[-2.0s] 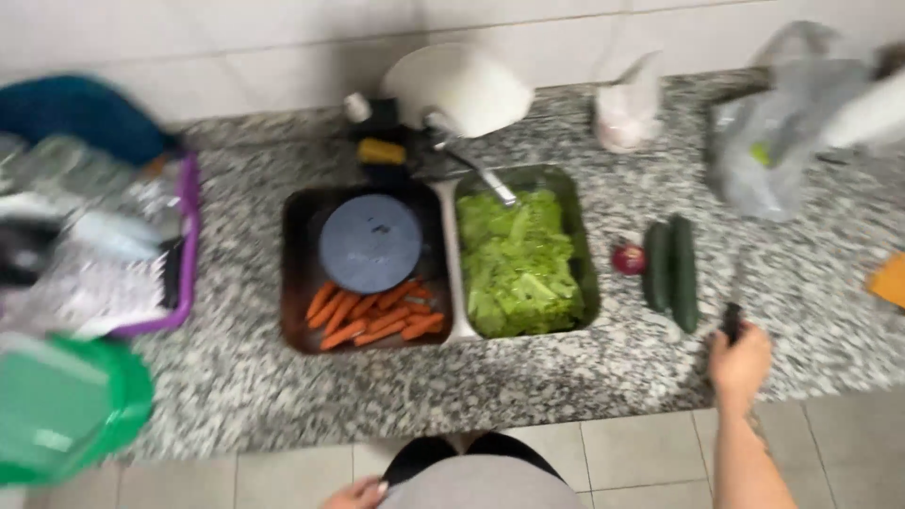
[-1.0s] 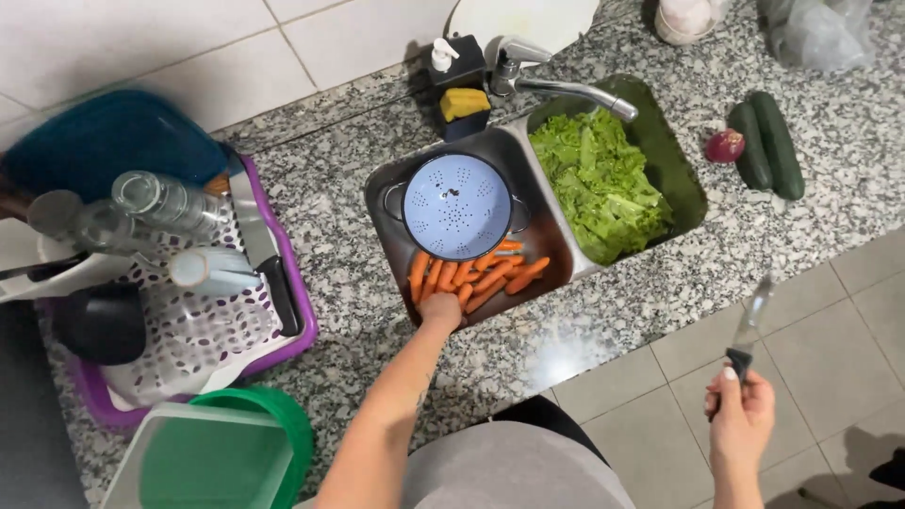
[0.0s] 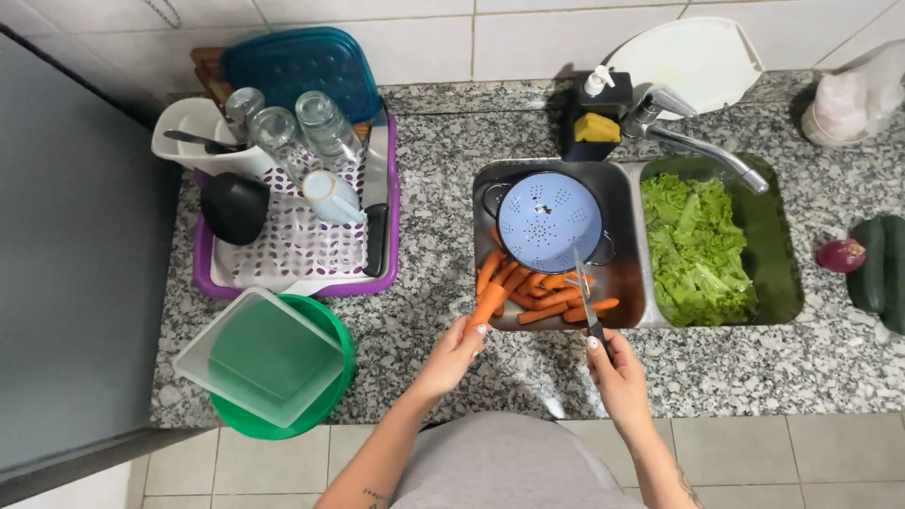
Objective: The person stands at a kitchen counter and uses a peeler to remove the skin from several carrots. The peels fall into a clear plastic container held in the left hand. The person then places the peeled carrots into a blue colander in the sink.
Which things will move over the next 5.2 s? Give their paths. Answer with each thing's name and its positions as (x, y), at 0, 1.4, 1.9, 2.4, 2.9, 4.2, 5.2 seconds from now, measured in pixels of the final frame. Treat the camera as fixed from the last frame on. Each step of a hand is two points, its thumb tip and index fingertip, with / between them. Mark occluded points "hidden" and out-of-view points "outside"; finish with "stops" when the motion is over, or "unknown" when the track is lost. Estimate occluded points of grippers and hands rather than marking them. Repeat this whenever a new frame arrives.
black-handled peeler knife: (590, 308) (538, 303) (587, 268) (524, 212) (608, 276) (463, 372) (446, 376)
carrot: (488, 304) (523, 359) (559, 309) (503, 227) (580, 296) (412, 379) (382, 359)
clear plastic container: (260, 356) (434, 325) (334, 331) (391, 368) (445, 341) (383, 352) (383, 352)
green plastic bowl: (280, 366) (457, 331) (489, 273) (455, 173) stops
left hand: (482, 326)/(492, 331) (377, 346)/(380, 371) (278, 375)/(309, 391) (354, 414)/(380, 425) (408, 365)/(426, 392) (392, 406)/(396, 395) (368, 389)/(386, 385)
right hand: (592, 341)/(583, 337) (499, 347)/(519, 331) (541, 298)/(559, 290) (492, 208)/(516, 212) (562, 276)/(591, 278) (407, 385)/(440, 393) (462, 412)/(459, 385)

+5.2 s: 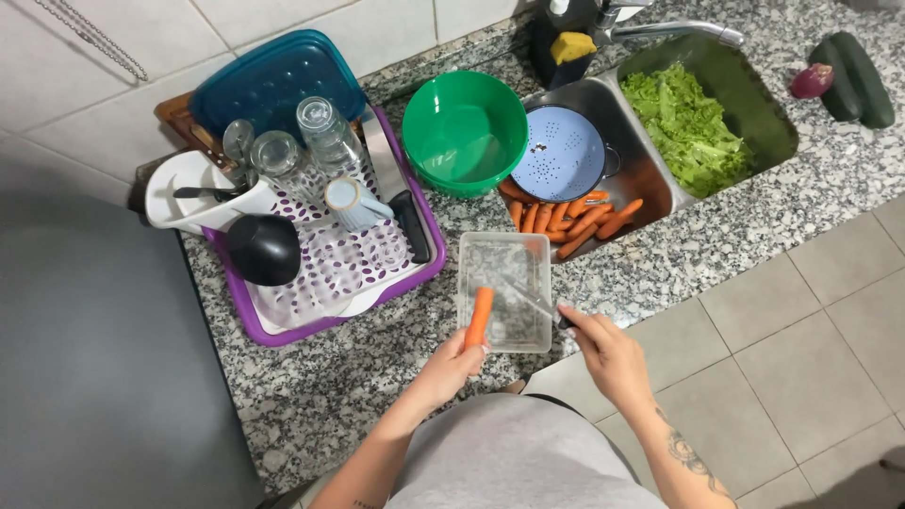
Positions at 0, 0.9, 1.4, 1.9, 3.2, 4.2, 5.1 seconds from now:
black-handled peeler knife: (544, 310) (573, 308) (556, 337) (551, 319) (544, 319) (529, 328) (555, 314)
carrot: (478, 321) (486, 315) (520, 302) (517, 312) (512, 304) (513, 304) (511, 314)
left hand: (483, 350)/(491, 343) (486, 337)/(485, 330) (519, 327)/(513, 324) (509, 329)/(508, 328) (509, 326)/(506, 344) (505, 327)/(501, 329) (505, 335)/(493, 337)
right hand: (574, 333)/(560, 312) (562, 331)/(570, 325) (582, 358)/(575, 331) (573, 338)/(563, 324) (582, 347)/(569, 324) (571, 350)/(556, 323) (580, 333)/(568, 312)

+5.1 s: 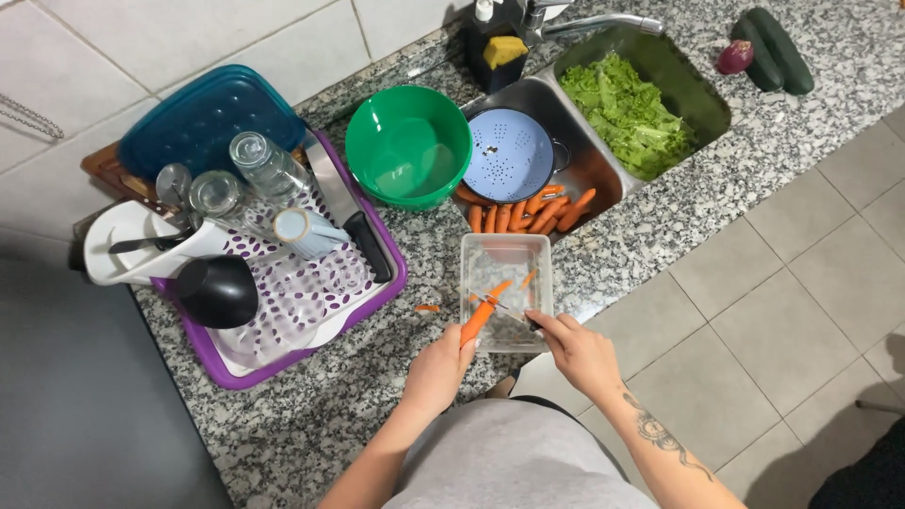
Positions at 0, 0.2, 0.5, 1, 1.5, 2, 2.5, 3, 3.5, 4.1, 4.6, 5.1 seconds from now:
black-handled peeler knife: (520, 317) (539, 302) (540, 299) (544, 300) (542, 302) (522, 288) (542, 309) (507, 325) (546, 298) (512, 324) (497, 333) (543, 303)
carrot: (477, 322) (478, 323) (483, 322) (479, 318) (484, 319) (499, 331) (485, 318) (478, 320) (480, 321) (470, 322) (472, 319) (484, 322)
left hand: (473, 345)/(462, 348) (473, 348)/(459, 344) (477, 348)/(462, 348) (465, 333)/(476, 353) (469, 334)/(475, 363) (490, 351)/(482, 363) (474, 341)/(466, 343) (471, 333)/(472, 348) (467, 342)/(476, 362) (458, 326)/(465, 355) (457, 319)/(467, 346) (458, 325)/(465, 357)
right hand: (546, 332)/(533, 312) (563, 327)/(549, 306) (558, 325)/(546, 306) (568, 323)/(554, 304) (563, 326)/(551, 307) (526, 310)/(519, 309) (560, 331)/(546, 308) (545, 349)/(526, 329) (561, 319)/(549, 299) (535, 344)/(524, 322) (530, 361)/(517, 337) (562, 332)/(553, 307)

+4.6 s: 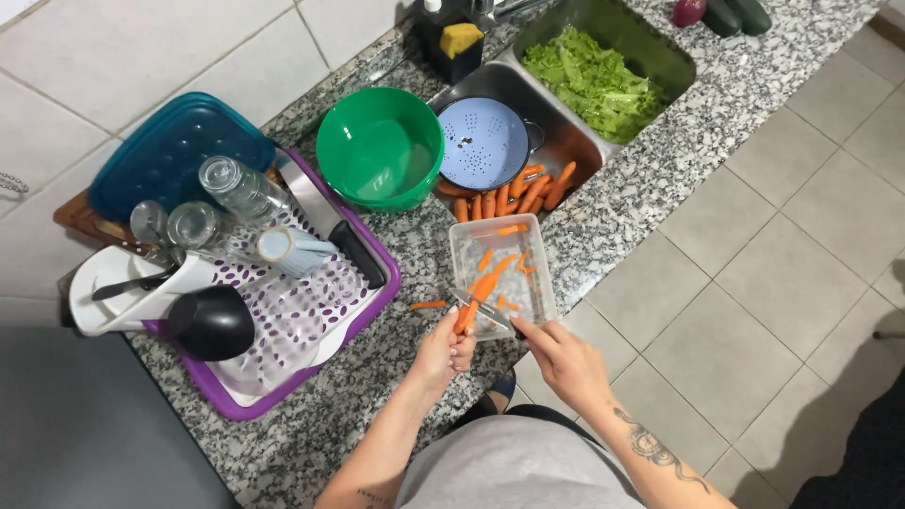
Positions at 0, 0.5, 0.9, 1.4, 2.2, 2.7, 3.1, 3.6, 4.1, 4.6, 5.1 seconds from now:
black-handled peeler knife: (498, 318) (538, 281) (520, 275) (521, 274) (520, 306) (500, 319) (508, 315) (529, 286) (508, 307) (487, 319) (522, 292)
carrot: (470, 308) (482, 308) (490, 319) (492, 314) (475, 315) (472, 308) (469, 315) (473, 310) (470, 313) (470, 307) (478, 309)
left hand: (455, 311)/(469, 336) (456, 316)/(468, 346) (489, 321)/(479, 321) (507, 329)/(489, 295) (473, 338)/(472, 329) (477, 327)/(475, 324) (475, 327)/(470, 327) (474, 337)/(474, 330) (468, 336)/(476, 339) (466, 329)/(471, 340) (470, 327)/(474, 322)
right hand: (534, 340)/(518, 318) (563, 307)/(550, 284) (510, 301)/(513, 285) (509, 296)/(504, 302) (550, 321)/(531, 308) (540, 339)/(519, 323) (545, 338)/(524, 319) (559, 318)/(544, 302) (543, 322)/(520, 305) (532, 339)/(511, 319) (548, 317)/(533, 297)

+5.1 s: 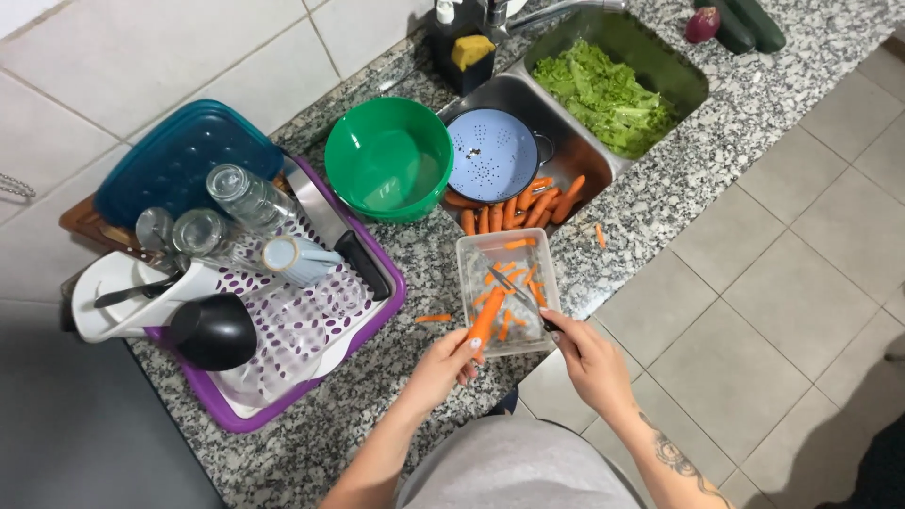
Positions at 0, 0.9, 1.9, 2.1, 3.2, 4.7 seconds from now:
black-handled peeler knife: (530, 304) (512, 318) (498, 327) (516, 317) (532, 290) (526, 298)
left hand: (477, 339)/(480, 334) (468, 332)/(484, 339) (468, 334)/(477, 352) (468, 338)/(480, 356) (457, 331)/(482, 353) (466, 340)/(476, 343)
right hand: (557, 331)/(542, 309) (550, 342)/(531, 325) (543, 352)/(518, 336) (550, 338)/(527, 320) (564, 323)/(548, 299) (559, 331)/(541, 307)

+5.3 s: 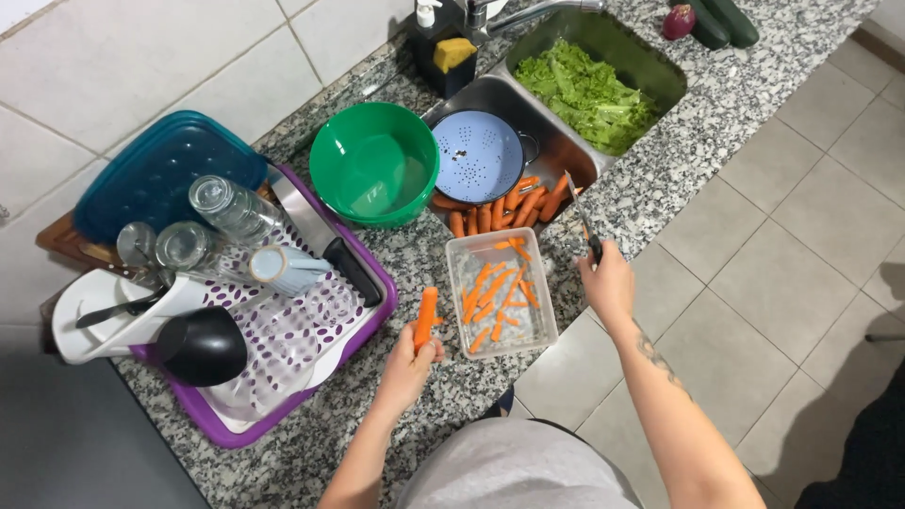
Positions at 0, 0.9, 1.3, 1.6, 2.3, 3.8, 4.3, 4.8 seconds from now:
black-handled peeler knife: (587, 229) (585, 232) (557, 270) (545, 261) (504, 290) (504, 311) (499, 308) (514, 281)
carrot: (426, 318) (409, 297) (478, 293) (475, 315) (478, 310) (505, 334) (501, 323) (454, 314)
left hand: (433, 344)/(433, 330) (435, 308)/(429, 314) (473, 314)/(468, 311) (472, 320)/(456, 304) (495, 319)/(482, 299) (496, 345)/(503, 323) (494, 335)/(497, 319) (458, 304)/(461, 288)
right hand: (577, 260)/(591, 263) (600, 275)/(603, 263) (531, 279)/(549, 279) (527, 288)/(538, 296) (504, 313)/(502, 322) (511, 353)/(529, 333) (508, 331)/(519, 326) (514, 298)/(523, 296)

